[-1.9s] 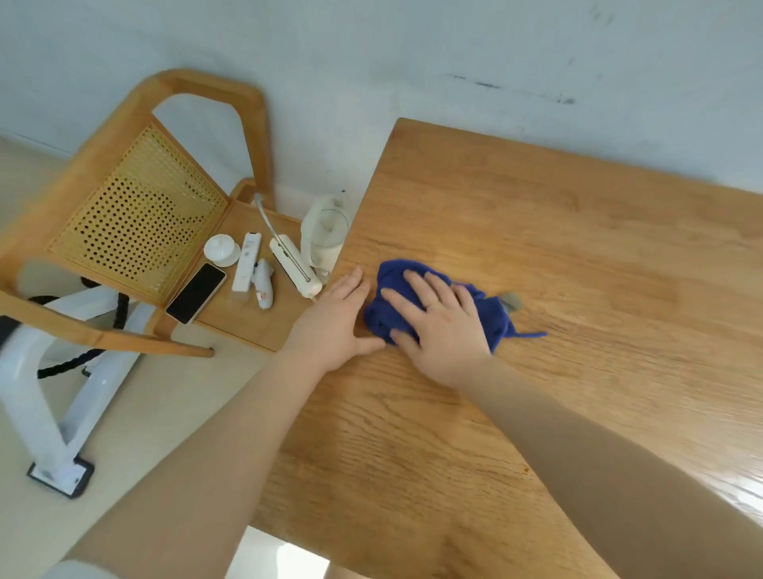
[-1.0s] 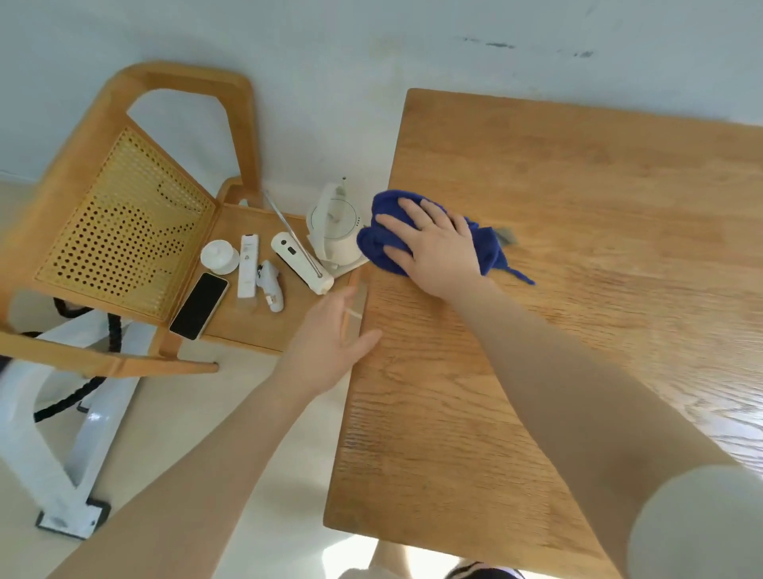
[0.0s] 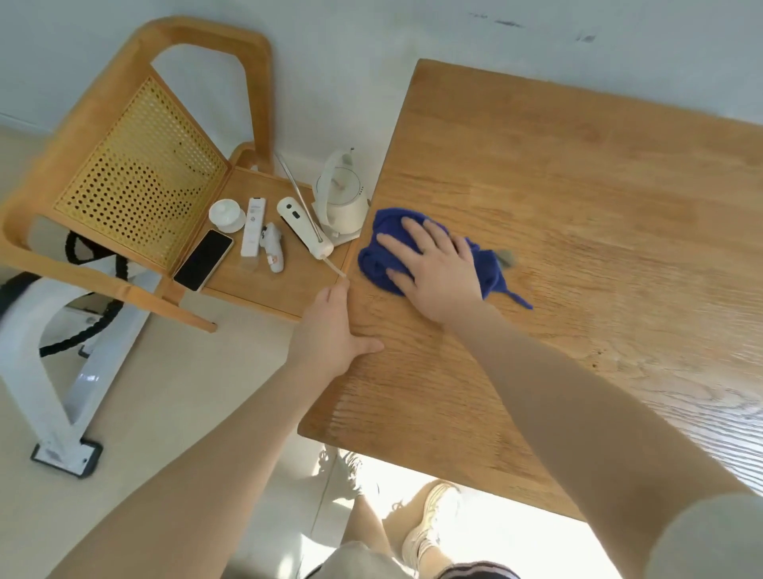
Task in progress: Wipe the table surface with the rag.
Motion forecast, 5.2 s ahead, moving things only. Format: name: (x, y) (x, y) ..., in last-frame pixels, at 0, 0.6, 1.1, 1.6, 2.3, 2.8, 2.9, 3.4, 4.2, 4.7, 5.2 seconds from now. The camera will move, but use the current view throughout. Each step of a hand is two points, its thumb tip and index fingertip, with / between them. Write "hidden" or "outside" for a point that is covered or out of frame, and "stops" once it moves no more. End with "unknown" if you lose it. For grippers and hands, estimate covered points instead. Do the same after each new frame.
blue rag: (427, 255) (436, 246) (499, 251) (526, 261) (549, 287) (564, 288) (570, 336) (560, 301) (613, 345) (609, 342) (635, 306)
left hand: (385, 338)/(346, 270) (383, 339)/(343, 269) (426, 361)/(389, 269) (477, 378)/(407, 285) (477, 380)/(409, 286) (478, 382)/(408, 288) (481, 381)/(412, 286) (484, 385)/(465, 276) (486, 382)/(465, 273) (553, 373)/(497, 285) (573, 410)/(516, 299)
right hand: (389, 267)/(382, 236) (401, 255)/(393, 222) (462, 255)/(456, 222) (493, 268)/(483, 236) (515, 298)/(505, 262) (531, 294)/(524, 257) (538, 347)/(522, 309) (529, 304)/(525, 267) (581, 344)/(577, 303) (580, 362)/(555, 324) (606, 317)/(581, 285)

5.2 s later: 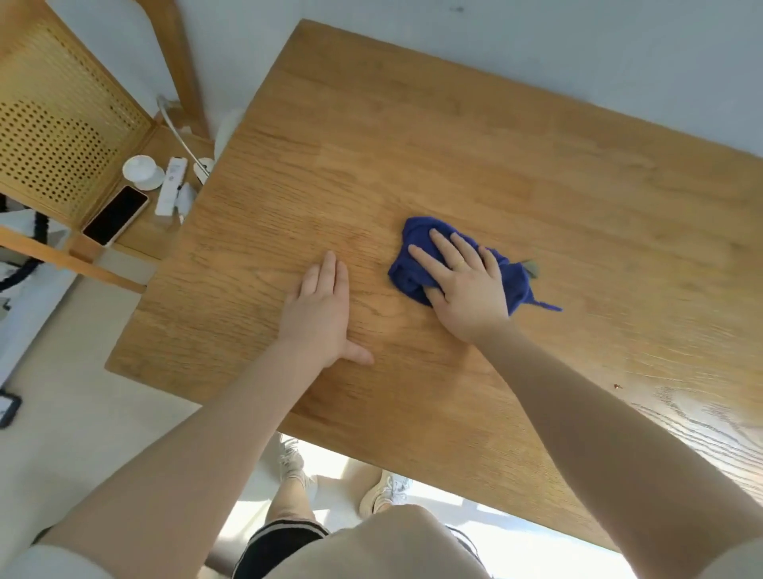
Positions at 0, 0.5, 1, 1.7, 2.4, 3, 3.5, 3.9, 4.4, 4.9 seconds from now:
blue rag: (455, 269) (463, 261) (493, 252) (515, 312) (534, 350) (570, 343) (602, 381) (623, 312) (646, 331) (689, 356)
left hand: (378, 360)/(340, 253) (374, 357)/(340, 252) (398, 361)/(393, 265) (442, 376)/(441, 269) (444, 372)/(441, 269) (481, 352)/(480, 279) (551, 420)/(524, 319) (547, 419)/(533, 318) stops
right hand: (426, 277)/(413, 246) (434, 268)/(424, 234) (460, 256)/(451, 226) (485, 318)/(469, 284) (496, 360)/(489, 322) (536, 360)/(522, 324) (572, 407)/(550, 369) (591, 317)/(581, 281) (614, 328)/(605, 292) (661, 359)/(646, 316)

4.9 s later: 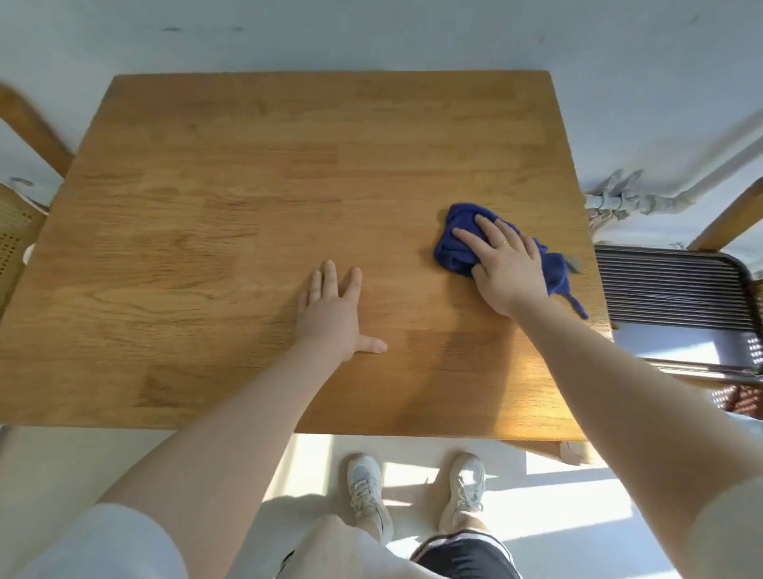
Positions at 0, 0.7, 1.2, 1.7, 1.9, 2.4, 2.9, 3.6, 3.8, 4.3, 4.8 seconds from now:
blue rag: (498, 251) (562, 249) (570, 269) (544, 330) (514, 397) (439, 393) (390, 399) (337, 382) (282, 334) (242, 337) (198, 368)
left hand: (387, 343)/(355, 261) (499, 351)/(455, 265) (498, 354)/(455, 266) (462, 324)/(460, 293) (393, 364)/(369, 324) (327, 393)/(282, 357) (291, 400)/(279, 359) (257, 400)/(257, 358) (199, 389)/(187, 345) (181, 397)/(117, 352) (98, 400)/(118, 354)
right hand: (478, 261)/(457, 229) (543, 261)/(522, 230) (553, 295)/(528, 257) (520, 362)/(493, 321) (489, 436)/(457, 392) (419, 437)/(386, 408) (378, 448)/(346, 423) (318, 426)/(290, 406) (248, 364)/(227, 332) (209, 372)/(189, 342) (168, 405)/(159, 376)

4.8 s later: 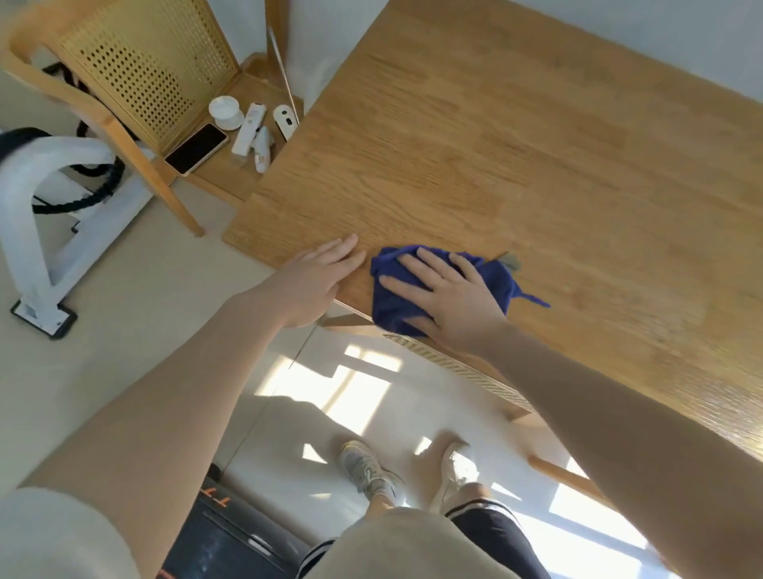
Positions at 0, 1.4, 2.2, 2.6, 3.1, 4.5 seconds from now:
blue rag: (439, 289) (315, 235) (283, 229) (342, 258) (430, 290) (504, 308)
left hand: (338, 275)/(367, 242) (240, 243)/(231, 202) (222, 172)/(247, 144) (264, 228)/(289, 181) (255, 241)/(295, 177) (418, 304)/(442, 244)
right hand: (405, 310)/(389, 278) (289, 273)/(264, 239) (239, 240)/(250, 216) (305, 242)/(338, 224) (405, 264)/(441, 243) (460, 295)/(480, 254)

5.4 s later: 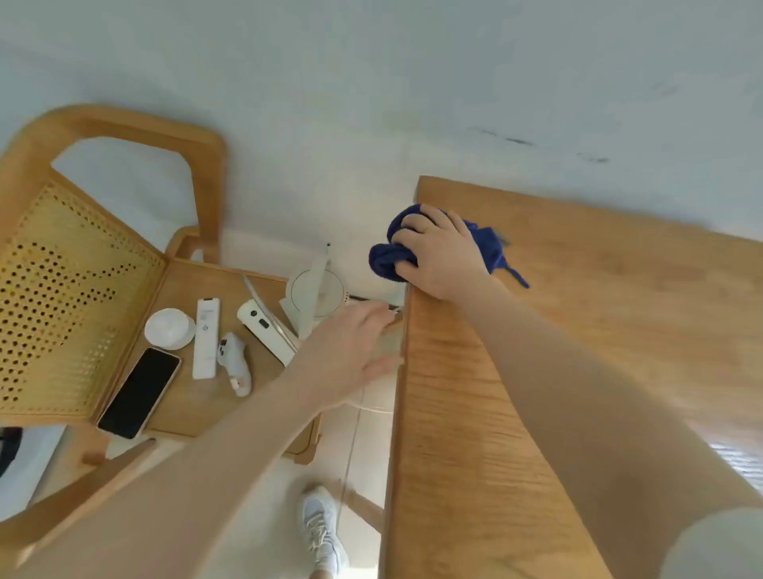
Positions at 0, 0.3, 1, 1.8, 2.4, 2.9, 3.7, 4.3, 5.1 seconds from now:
blue rag: (434, 246) (433, 226) (424, 290) (423, 479) outside outside outside outside outside
left hand: (407, 349)/(399, 300) (424, 377)/(410, 312) (405, 394)/(409, 360) (349, 427)/(367, 398) outside/(412, 568) outside/(404, 539) outside outside outside
right hand: (401, 256)/(400, 247) (398, 239)/(406, 241) (381, 299)/(403, 306) (359, 486)/(377, 501) outside outside outside outside outside

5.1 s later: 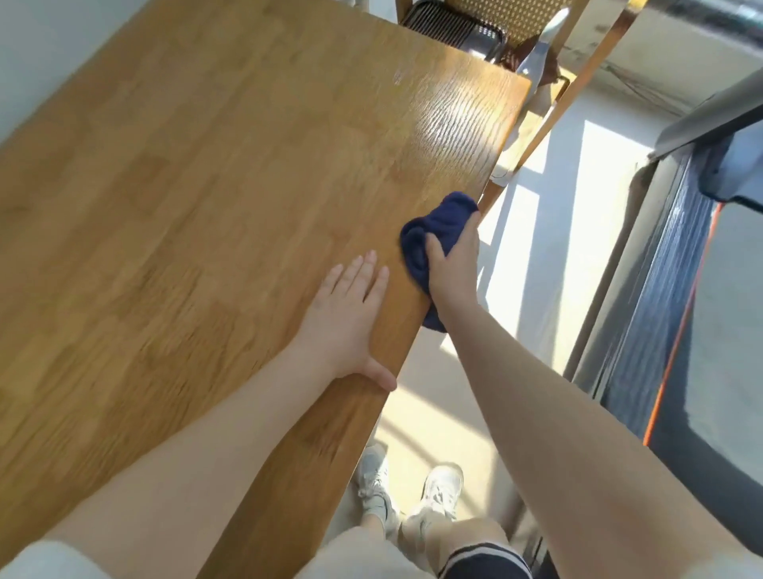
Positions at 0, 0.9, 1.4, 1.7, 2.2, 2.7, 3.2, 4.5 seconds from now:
blue rag: (438, 248) (471, 186) (496, 133) (499, 103) (477, 79) (452, 76) (423, 68) (373, 37)
left hand: (403, 381)/(384, 255) (466, 233)/(425, 168) (481, 146)/(439, 78) (490, 147)/(433, 66) (495, 141)/(433, 64) (492, 140)/(423, 65) (493, 137)/(404, 85) (336, 58)/(280, 8)
right hand: (426, 232)/(474, 209) (458, 166)/(492, 136) (484, 129)/(508, 96) (491, 87)/(496, 59) (461, 71)/(443, 32) (444, 74)/(421, 39) (424, 80)/(397, 44) (368, 44)/(347, 7)

